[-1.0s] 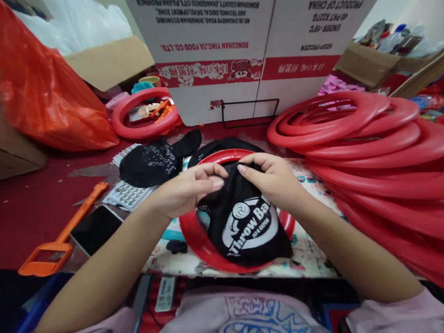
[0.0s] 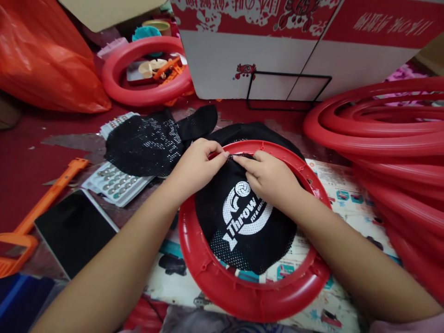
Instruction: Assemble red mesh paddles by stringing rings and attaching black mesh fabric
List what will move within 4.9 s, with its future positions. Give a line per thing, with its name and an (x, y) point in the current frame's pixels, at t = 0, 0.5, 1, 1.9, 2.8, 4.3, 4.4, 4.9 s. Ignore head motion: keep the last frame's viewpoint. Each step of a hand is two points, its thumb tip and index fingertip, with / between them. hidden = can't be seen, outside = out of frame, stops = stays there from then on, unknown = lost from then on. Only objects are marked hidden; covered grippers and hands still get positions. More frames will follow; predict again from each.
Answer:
red plastic ring frame: (255, 229) (255, 230) (255, 229) (255, 228) (255, 229) (261, 275) stops
black mesh fabric with white logo: (246, 215) (244, 213) (248, 211) (249, 210) (251, 207) (255, 236) stops
left hand: (226, 153)/(224, 162) (225, 158)/(224, 160) (230, 159)/(241, 159) (232, 163)/(244, 153) (231, 161)/(243, 154) (245, 178)/(242, 184) (245, 176)/(242, 183) (248, 175)/(245, 178)
right hand: (248, 168)/(233, 156) (246, 169)/(234, 158) (258, 159)/(242, 155) (255, 161)/(244, 155) (253, 160)/(246, 148) (273, 194)/(253, 193) (273, 194)/(250, 189) (271, 191)/(252, 178)

